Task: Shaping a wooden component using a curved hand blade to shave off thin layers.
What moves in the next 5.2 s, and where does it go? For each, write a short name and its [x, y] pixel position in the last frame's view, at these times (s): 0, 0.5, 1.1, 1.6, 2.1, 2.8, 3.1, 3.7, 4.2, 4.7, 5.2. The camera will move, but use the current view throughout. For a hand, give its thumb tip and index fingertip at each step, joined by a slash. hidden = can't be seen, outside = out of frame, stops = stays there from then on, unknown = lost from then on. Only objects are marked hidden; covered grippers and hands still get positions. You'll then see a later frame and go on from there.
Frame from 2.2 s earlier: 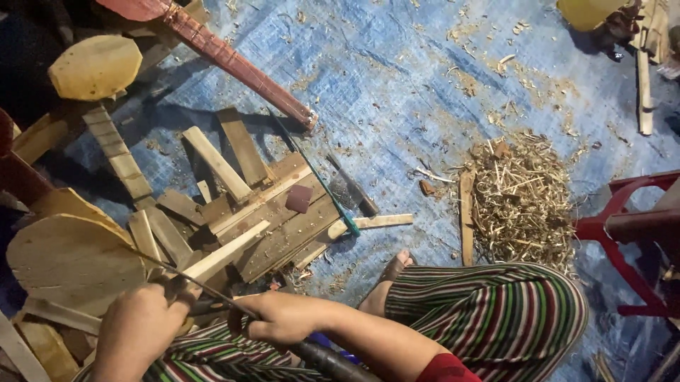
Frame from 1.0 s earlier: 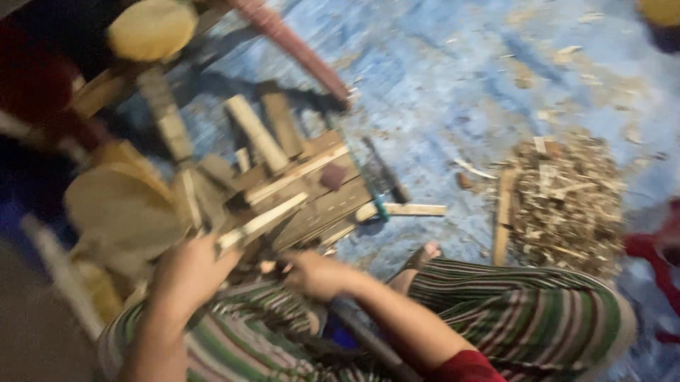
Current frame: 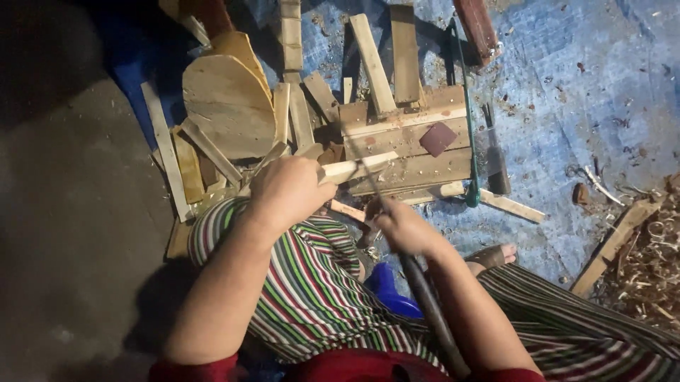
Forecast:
pale wooden slat: [356, 167] [348, 167] [345, 165] [344, 166] [343, 164] [399, 170] [396, 174] [401, 167] [382, 166] [379, 162] [380, 157]
curved blade with long dark handle: [402, 244] [403, 235] [383, 243] [383, 241] [381, 237] [431, 249] [442, 247] [486, 242] [415, 253] [393, 242] [397, 239]
left hand: [331, 187]/[311, 187] [328, 197]/[320, 185] [323, 194]/[323, 180] [324, 200]/[320, 196] [328, 181]/[320, 166] [357, 185]/[357, 164] [362, 187]/[363, 167] [346, 183]/[346, 159] [341, 164]/[337, 152] [332, 167]/[336, 163] [325, 165]/[329, 155]
right hand: [376, 228]/[369, 217] [383, 216]/[370, 212] [360, 226]/[349, 216] [361, 228]/[350, 218] [360, 226]/[347, 214] [412, 232]/[406, 213] [424, 220]/[422, 212] [469, 211]/[469, 209] [399, 241]/[391, 224] [378, 236]/[383, 225] [385, 230]/[391, 220]

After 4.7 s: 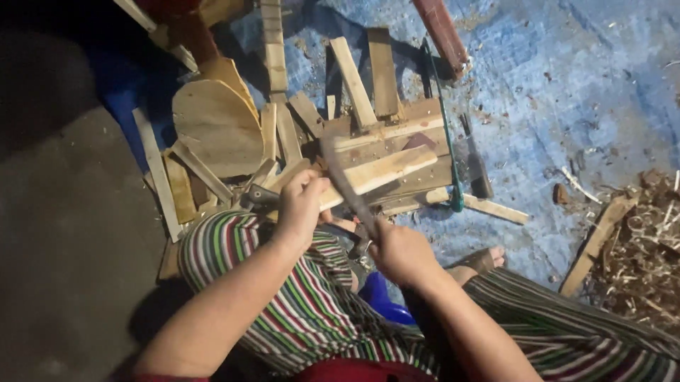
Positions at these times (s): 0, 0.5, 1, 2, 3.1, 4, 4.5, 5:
pale wooden slat: [372, 175] [372, 171] [365, 181] [355, 190] [350, 186] [347, 180] [346, 181] [344, 190]
curved blade with long dark handle: [391, 253] [395, 249] [440, 240] [403, 254] [383, 259] [376, 257] [376, 255] [372, 247]
left hand: [326, 182]/[330, 178] [319, 181]/[323, 171] [315, 189]/[320, 180] [334, 223]/[331, 210] [328, 214]/[321, 204] [314, 210]/[304, 202] stops
right hand: [376, 248]/[380, 237] [383, 241]/[388, 231] [422, 215]/[433, 212] [378, 224]/[373, 219] [361, 245]/[357, 236] [353, 247]/[351, 241] stops

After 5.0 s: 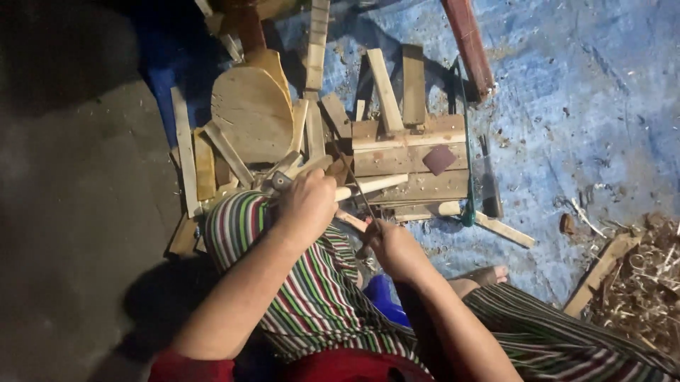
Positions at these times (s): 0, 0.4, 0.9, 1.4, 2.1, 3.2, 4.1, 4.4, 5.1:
pale wooden slat: [370, 187] [369, 188] [373, 184] [371, 180] [369, 183] [359, 174] [346, 174] [345, 166] [350, 173]
curved blade with long dark handle: [389, 246] [402, 254] [385, 259] [394, 259] [401, 262] [400, 265] [412, 251] [418, 246] [428, 211]
left hand: [336, 202]/[327, 194] [334, 204]/[327, 195] [337, 201]/[327, 191] [328, 193]/[323, 192] [337, 202]/[324, 197] [347, 200]/[335, 193] [331, 190]/[327, 172] [333, 187]/[325, 170] [349, 187]/[333, 172]
right hand: [372, 240]/[367, 239] [383, 235]/[379, 234] [365, 253]/[364, 244] [372, 243]/[364, 238] [379, 238]/[377, 232] [380, 254]/[366, 231] [393, 222]/[402, 222] [399, 229]/[409, 202] [463, 307]/[425, 302]

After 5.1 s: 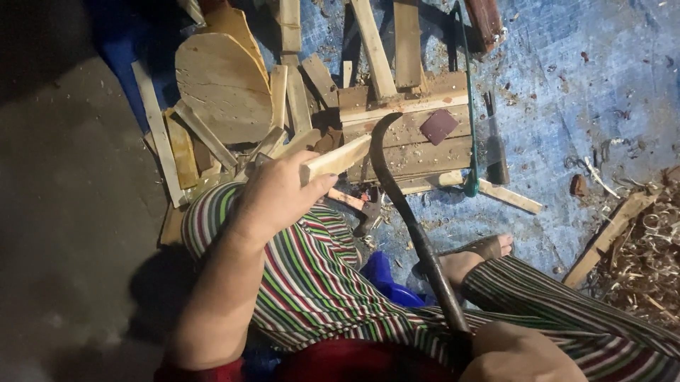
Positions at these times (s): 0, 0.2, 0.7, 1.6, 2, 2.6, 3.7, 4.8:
pale wooden slat: [336, 160] [336, 159] [342, 157] [349, 164] [347, 163] [351, 164] [354, 160] [349, 178]
curved blade with long dark handle: [416, 233] [416, 233] [421, 233] [373, 252] [376, 252] [397, 244] [376, 254] [394, 243]
left hand: [335, 178]/[318, 159] [334, 177]/[316, 159] [326, 174]/[317, 155] [320, 203]/[310, 198] [321, 207]/[308, 206] [320, 197]/[312, 191] [305, 191]/[299, 197] [297, 195]/[300, 184]
right hand: outside/[407, 381] [503, 339]/[469, 344] [397, 204]/[406, 182] [351, 243]/[341, 227] [351, 242]/[343, 220] [369, 217]/[359, 203] [351, 244]/[345, 214] [371, 217]/[361, 206]

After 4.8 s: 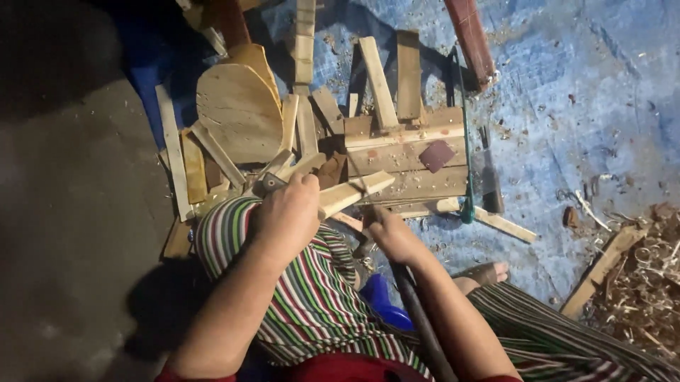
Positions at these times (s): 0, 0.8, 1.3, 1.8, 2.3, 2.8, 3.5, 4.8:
pale wooden slat: [353, 192] [355, 191] [357, 184] [386, 173] [366, 174] [349, 177] stops
curved blade with long dark handle: [395, 255] [403, 252] [394, 255] [403, 252] [415, 253] [378, 249] [386, 243] [394, 240]
left hand: [303, 207]/[306, 196] [304, 206]/[304, 197] [339, 206]/[333, 182] [340, 198]/[334, 179] [331, 180]/[329, 181] [331, 202]/[327, 185] [333, 204]/[331, 190] [331, 191]/[330, 173]
right hand: [373, 229]/[364, 219] [382, 222]/[373, 222] [362, 230]/[354, 212] [386, 249]/[389, 230] [394, 225]/[381, 214] [356, 233]/[348, 230] [365, 224]/[356, 223] [372, 212]/[368, 207]

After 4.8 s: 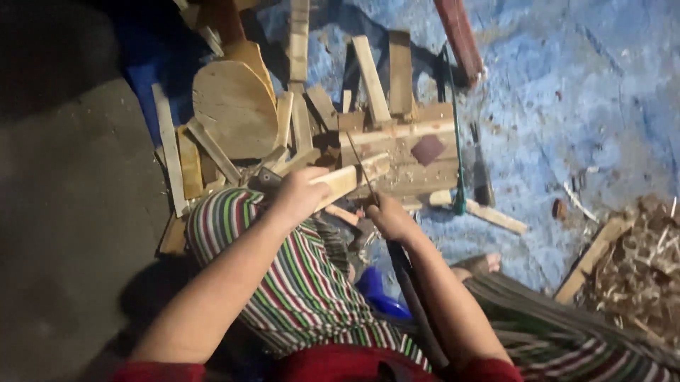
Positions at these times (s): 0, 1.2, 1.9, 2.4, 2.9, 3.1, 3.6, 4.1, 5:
pale wooden slat: [348, 179] [404, 189] [396, 169] [366, 193] [377, 177] [373, 177] [368, 181] [360, 178] [345, 180]
curved blade with long dark handle: [392, 238] [477, 251] [501, 249] [465, 246] [401, 256] [417, 250] [411, 248] [402, 246] [397, 248]
left hand: [330, 188]/[329, 171] [363, 205]/[373, 177] [342, 181]/[347, 152] [315, 211]/[329, 187] [344, 194]/[340, 183] [342, 195]/[336, 183] [340, 198]/[332, 179] [336, 198]/[328, 173] [327, 194]/[303, 170]
right hand: [371, 210]/[366, 205] [459, 214]/[453, 210] [487, 213]/[483, 205] [451, 214]/[443, 212] [382, 240]/[367, 231] [395, 216]/[388, 212] [391, 218]/[384, 214] [381, 219]/[370, 214] [364, 219]/[361, 225]

